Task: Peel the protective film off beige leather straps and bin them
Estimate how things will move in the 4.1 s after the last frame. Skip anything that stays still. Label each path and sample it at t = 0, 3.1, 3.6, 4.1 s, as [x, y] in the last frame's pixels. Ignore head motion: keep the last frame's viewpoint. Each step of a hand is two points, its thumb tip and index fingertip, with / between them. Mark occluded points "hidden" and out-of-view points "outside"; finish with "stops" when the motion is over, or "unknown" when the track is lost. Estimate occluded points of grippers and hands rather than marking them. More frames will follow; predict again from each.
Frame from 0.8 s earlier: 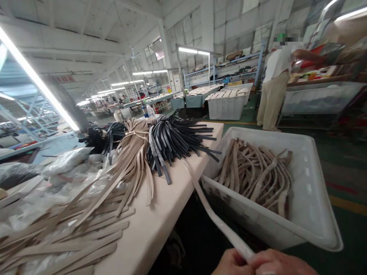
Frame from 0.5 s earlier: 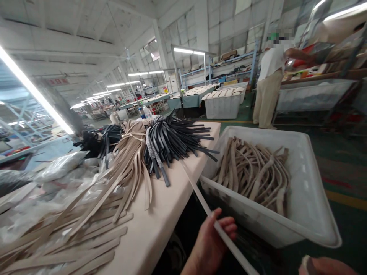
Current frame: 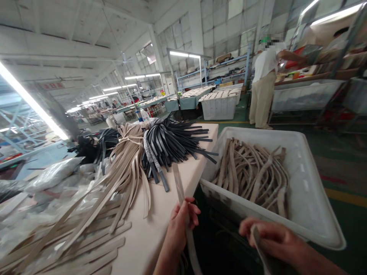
right hand: [243, 227]/[242, 239] [238, 190]/[233, 192] [210, 217]/[199, 201] [160, 228]/[153, 231]

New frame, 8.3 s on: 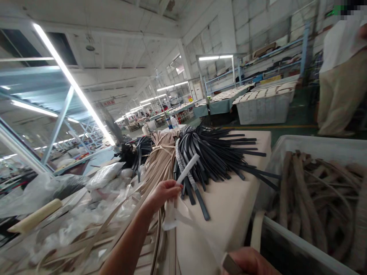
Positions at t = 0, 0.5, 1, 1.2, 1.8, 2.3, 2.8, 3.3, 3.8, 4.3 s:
beige leather strap: [244, 267] [261, 251] [251, 229] [253, 223] [261, 203] [260, 206] outside outside hidden outside
clear plastic film sleeve: [202, 233] [247, 234] outside outside outside outside [270, 252] [283, 261] outside outside
clear plastic film sleeve: [175, 187] [171, 207] [171, 213] stops
left hand: [183, 187]/[181, 189] [171, 178]/[174, 178] outside outside outside outside outside outside outside outside
right hand: outside [254, 243]/[241, 247] [253, 240]/[235, 234] [256, 235]/[235, 228] [255, 202]/[250, 207] [254, 203]/[248, 205] outside outside unknown

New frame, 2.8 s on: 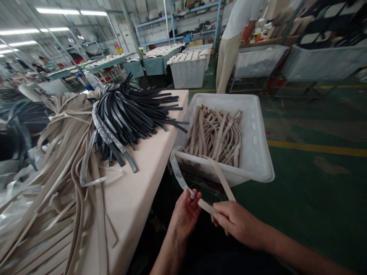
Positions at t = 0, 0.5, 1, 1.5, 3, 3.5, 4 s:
beige leather strap: [221, 183] [220, 175] [255, 235] [224, 221] [230, 210] stops
clear plastic film sleeve: [177, 170] [180, 171] [185, 178] [173, 188] [183, 182] [185, 184] [186, 185]
left hand: [187, 188]/[189, 191] [196, 193]/[201, 196] [207, 205]/[211, 206] [202, 208]/[203, 209] [186, 183]/[187, 185] [186, 184]/[188, 186] [189, 186]/[190, 189]
right hand: [213, 214]/[217, 227] [202, 202]/[206, 215] [269, 245]/[249, 216] [233, 230]/[217, 199] unknown

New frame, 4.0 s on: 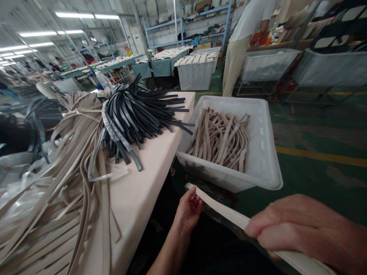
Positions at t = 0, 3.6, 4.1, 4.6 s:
beige leather strap: [235, 218] [201, 182] [221, 213] [214, 121]
clear plastic film sleeve: [190, 187] [201, 182] [221, 213] [214, 121]
left hand: [193, 188]/[194, 191] [204, 184]/[207, 190] [203, 201]/[206, 197] [130, 196]/[133, 187]
right hand: [287, 268]/[266, 259] [201, 155]/[187, 165] [225, 117]/[213, 124] [210, 121]/[209, 120]

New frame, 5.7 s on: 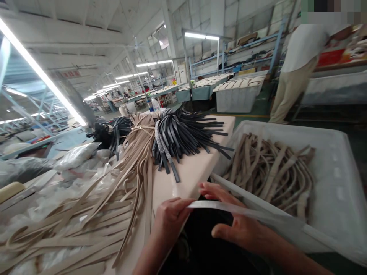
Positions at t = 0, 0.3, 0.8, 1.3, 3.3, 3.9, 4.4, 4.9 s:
clear plastic film sleeve: [224, 206] [210, 208] [195, 203] [192, 216] hidden hidden [215, 207] [217, 210]
beige leather strap: hidden hidden hidden hidden hidden hidden [272, 247] [286, 255]
left hand: [190, 205]/[195, 204] [178, 190]/[184, 186] [159, 193]/[160, 179] [193, 266]/[193, 267] unknown
right hand: [211, 230]/[203, 189] [227, 201]/[204, 202] [192, 200]/[187, 210] [191, 198]/[188, 201] unknown

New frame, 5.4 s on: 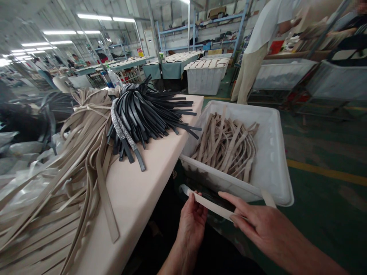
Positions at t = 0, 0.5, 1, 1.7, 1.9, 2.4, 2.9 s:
clear plastic film sleeve: [185, 189] [179, 188] [182, 191] [186, 194] [186, 195] [189, 197] [192, 196]
beige leather strap: [227, 214] [221, 213] [222, 213] [203, 204] [209, 206] [225, 221] [206, 210]
left hand: [192, 193]/[196, 194] [191, 194]/[194, 194] [193, 196]/[196, 195] [199, 201]/[203, 200] [194, 198]/[197, 196] [194, 197]/[196, 196] [197, 199]/[200, 199]
right hand: [231, 211]/[216, 193] [232, 213]/[216, 195] [231, 214]/[216, 196] [210, 203]/[199, 190] [215, 214]/[201, 197] [272, 255]/[242, 241] [228, 229]/[210, 221]

